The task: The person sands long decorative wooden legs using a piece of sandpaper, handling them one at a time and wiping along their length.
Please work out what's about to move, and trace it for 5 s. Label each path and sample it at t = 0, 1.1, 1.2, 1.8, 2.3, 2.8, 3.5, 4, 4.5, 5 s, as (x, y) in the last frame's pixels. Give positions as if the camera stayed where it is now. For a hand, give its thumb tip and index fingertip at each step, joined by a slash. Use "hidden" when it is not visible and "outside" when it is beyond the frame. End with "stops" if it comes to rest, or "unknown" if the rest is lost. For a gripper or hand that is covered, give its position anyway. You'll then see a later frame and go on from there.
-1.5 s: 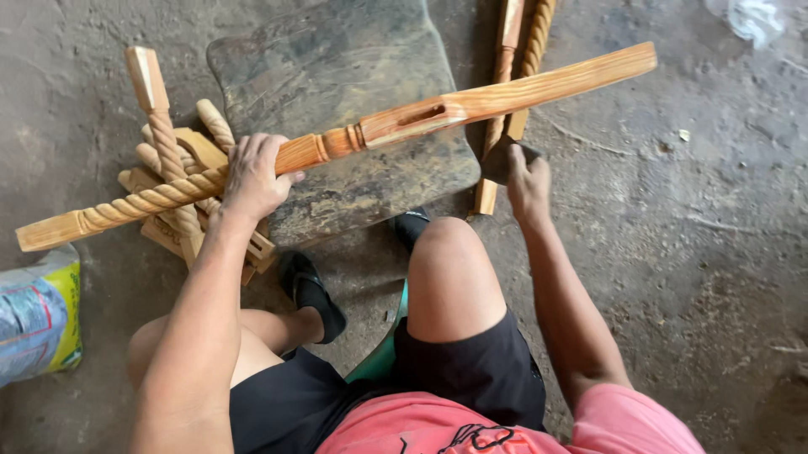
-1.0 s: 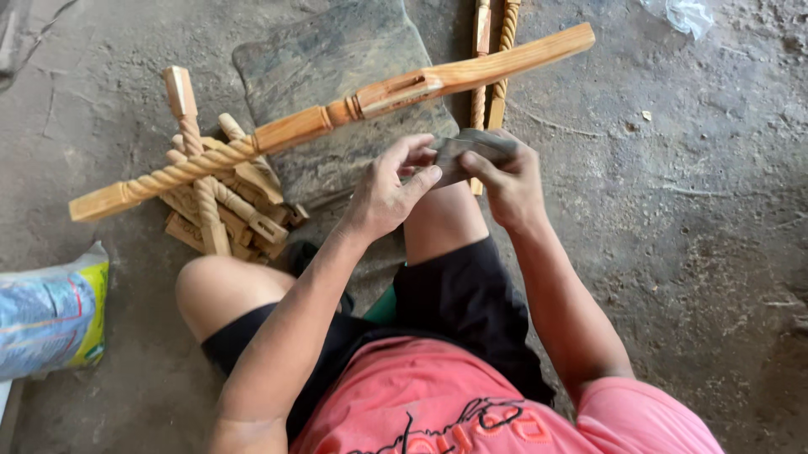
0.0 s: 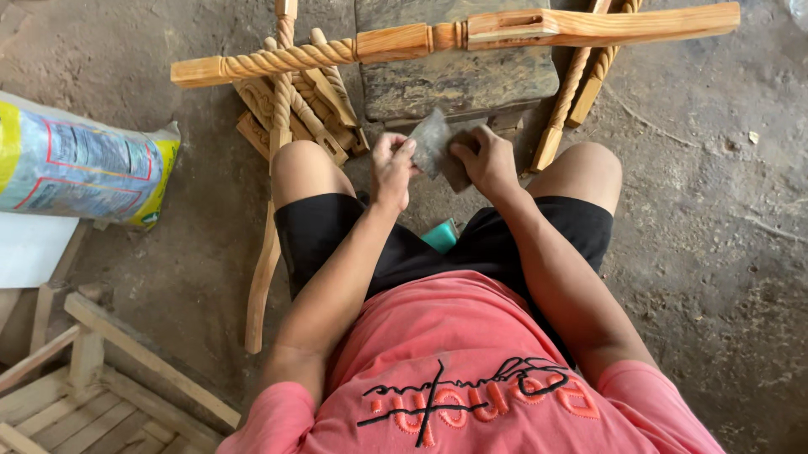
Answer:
long carved wooden leg: (444, 37) (444, 37) (444, 37) (444, 37) (445, 29) (450, 1) outside outside outside outside
piece of sandpaper: (442, 146) (435, 152) (434, 150) (526, 49) (588, 22) (585, 3) (538, 49) (555, 84) (580, 66) (664, 39)
worn square-topped stool: (454, 57) (454, 57) (454, 57) (454, 57) (454, 57) (454, 57) (435, 61) (447, 60) outside outside
left hand: (413, 142)/(410, 143) (421, 146)/(422, 134) (423, 150)/(423, 134) (477, 53)/(474, 27) (508, 53)/(488, 16) (498, 50)/(482, 7) (373, 91)/(344, 89) (373, 78)/(367, 78) (436, 75)/(411, 20) (502, 91)/(487, 59)
right hand: (456, 147)/(470, 134) (440, 144)/(458, 137) (439, 141)/(457, 128) (523, 69)/(522, 40) (590, 39)/(590, 21) (590, 15)/outside (541, 71)/(535, 71) (550, 89)/(547, 90) (580, 69)/(575, 70) (666, 39)/(677, 16)

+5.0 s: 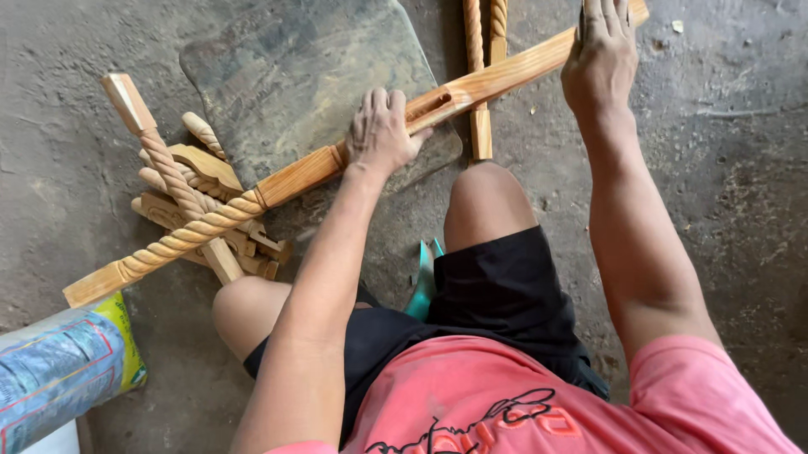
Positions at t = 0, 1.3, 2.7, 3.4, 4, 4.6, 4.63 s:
long carved wooden leg: (359, 145) (351, 137) (348, 130) (349, 135) (341, 143) (354, 162) (356, 160)
piece of sandpaper: (582, 25) (503, 64) (549, 48) (508, 79) (470, 65) (447, 107) (457, 96)
left hand: (430, 139)/(399, 113) (430, 131)/(395, 108) (427, 137)/(392, 116) (429, 138)/(393, 114) (426, 135)/(396, 116) (420, 158)/(395, 107) (419, 160)/(395, 109)
right hand: (584, 27)/outside (491, 82)/(485, 62) (567, 51)/(560, 47) (562, 54)/(549, 47) (505, 71)/(494, 64) (472, 115)/(464, 97) (461, 125)/(456, 100)

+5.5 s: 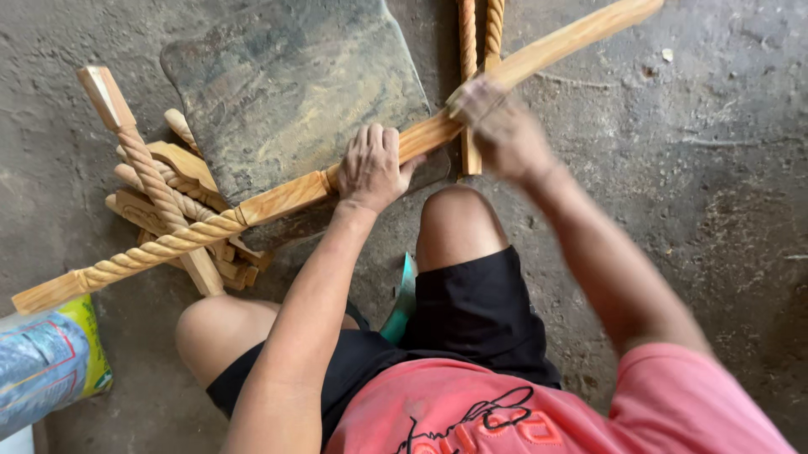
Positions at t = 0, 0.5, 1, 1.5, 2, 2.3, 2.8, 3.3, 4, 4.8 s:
long carved wooden leg: (347, 174) (346, 173) (346, 175) (347, 171) (380, 157) (385, 160) (386, 162) (393, 158) (404, 152) (370, 204)
piece of sandpaper: (460, 98) (621, 13) (526, 61) (453, 97) (506, 85) (431, 128) (500, 95) (444, 131) (313, 185) (360, 254)
left hand: (426, 157)/(391, 142) (424, 157)/(390, 141) (424, 159)/(391, 141) (420, 160)/(398, 132) (354, 184)/(326, 156) (358, 185)/(331, 165) (361, 186)/(328, 168) (335, 197)/(298, 171) (313, 181)/(305, 176) (344, 244)/(355, 243)
right hand: (510, 78)/(506, 56) (556, 30)/(544, 33) unknown

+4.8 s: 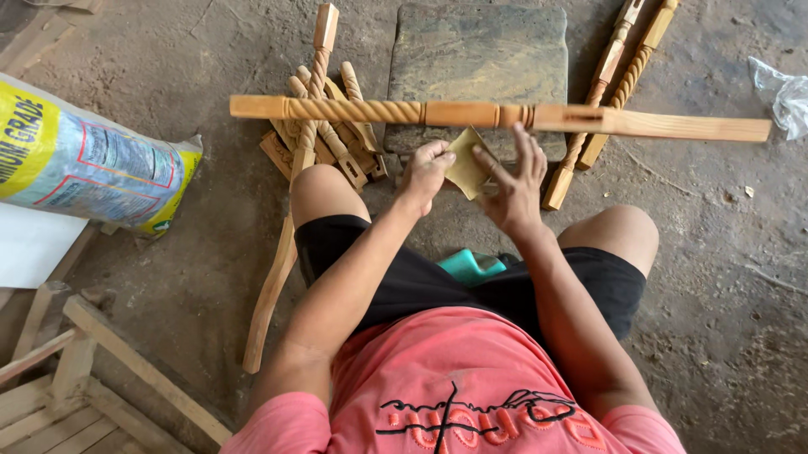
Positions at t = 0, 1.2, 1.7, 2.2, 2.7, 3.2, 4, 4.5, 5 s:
long carved wooden leg: (509, 116) (511, 98) (496, 88) (500, 86) (501, 85) (504, 81) (506, 85) (506, 80) (500, 86)
piece of sandpaper: (467, 163) (531, 70) (474, 110) (431, 112) (436, 102) (462, 106) (426, 111) (456, 109) (442, 156)
left hand: (455, 154)/(462, 159) (430, 120)/(416, 95) (429, 114)/(405, 83) (426, 111)/(405, 81) (433, 107)/(408, 81) (431, 101)/(408, 80) (422, 105)/(410, 81) (430, 101)/(408, 78) (426, 105)/(407, 72)
right hand: (476, 188)/(476, 151) (529, 86)/(529, 74) (463, 114)/(452, 90) (449, 111)/(422, 96) (445, 113)/(432, 92) (462, 111)/(443, 89) (439, 115)/(424, 88) (479, 108)/(462, 82) (441, 150)/(437, 134)

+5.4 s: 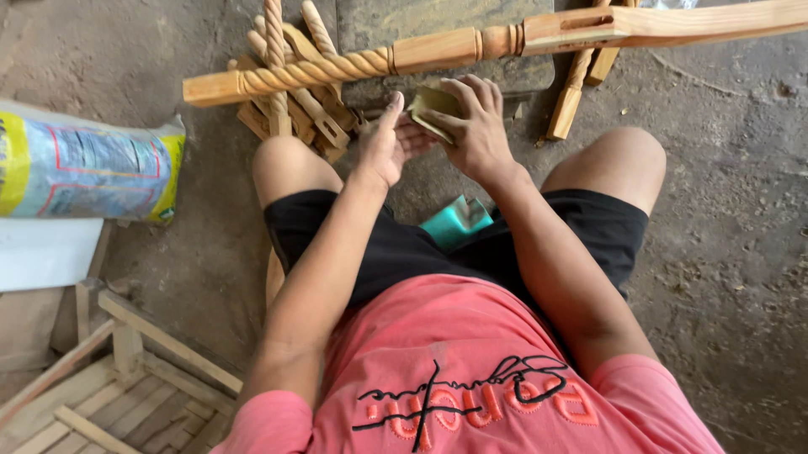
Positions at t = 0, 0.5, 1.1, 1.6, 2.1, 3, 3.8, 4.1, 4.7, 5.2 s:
piece of sandpaper: (433, 112) (424, 139) (415, 137) (427, 139) (431, 143) (406, 134) (485, 80) (516, 75) (521, 65) (498, 20)
left hand: (400, 98)/(417, 118) (400, 130)/(414, 122) (389, 125)/(395, 123) (404, 131)/(408, 128) (419, 138)/(423, 137) (393, 138)/(400, 129) (455, 59)/(441, 47) (414, 79)/(395, 41) (414, 75)/(394, 50) (470, 75)/(450, 31)
right hand: (437, 132)/(423, 114) (429, 161)/(412, 107) (440, 130)/(445, 120) (447, 122)/(451, 120) (447, 122)/(455, 121) (443, 156)/(403, 129) (478, 86)/(476, 84) (515, 75)/(509, 75) (517, 66)/(514, 63) (496, 23)/(500, 20)

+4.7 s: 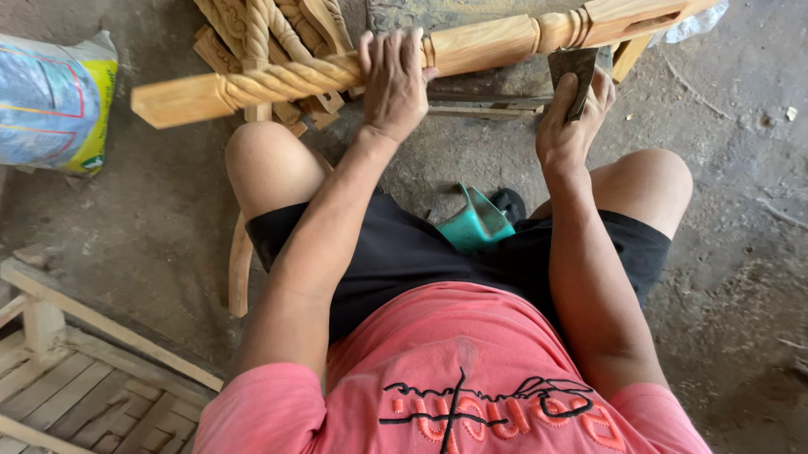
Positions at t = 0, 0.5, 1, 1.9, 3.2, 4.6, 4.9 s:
long carved wooden leg: (553, 32) (546, 31) (541, 40) (553, 48) (547, 46) (540, 57) (540, 58)
piece of sandpaper: (572, 76) (548, 11) (535, 30) (559, 23) (561, 28) (567, 33) (556, 38)
left hand: (435, 57)/(419, 23) (496, 65)/(484, 7) (492, 51)/(486, 29) (504, 56)/(492, 14) (508, 75)/(491, 30) (484, 55)/(490, 46) (490, 58)/(489, 42)
right hand: (570, 78)/(562, 69) (548, 16)/(549, 9) (539, 33)/(541, 2) (550, 25)/(556, 17) (564, 35)/(564, 5) (566, 36)/(563, 34) (554, 43)/(552, 37)

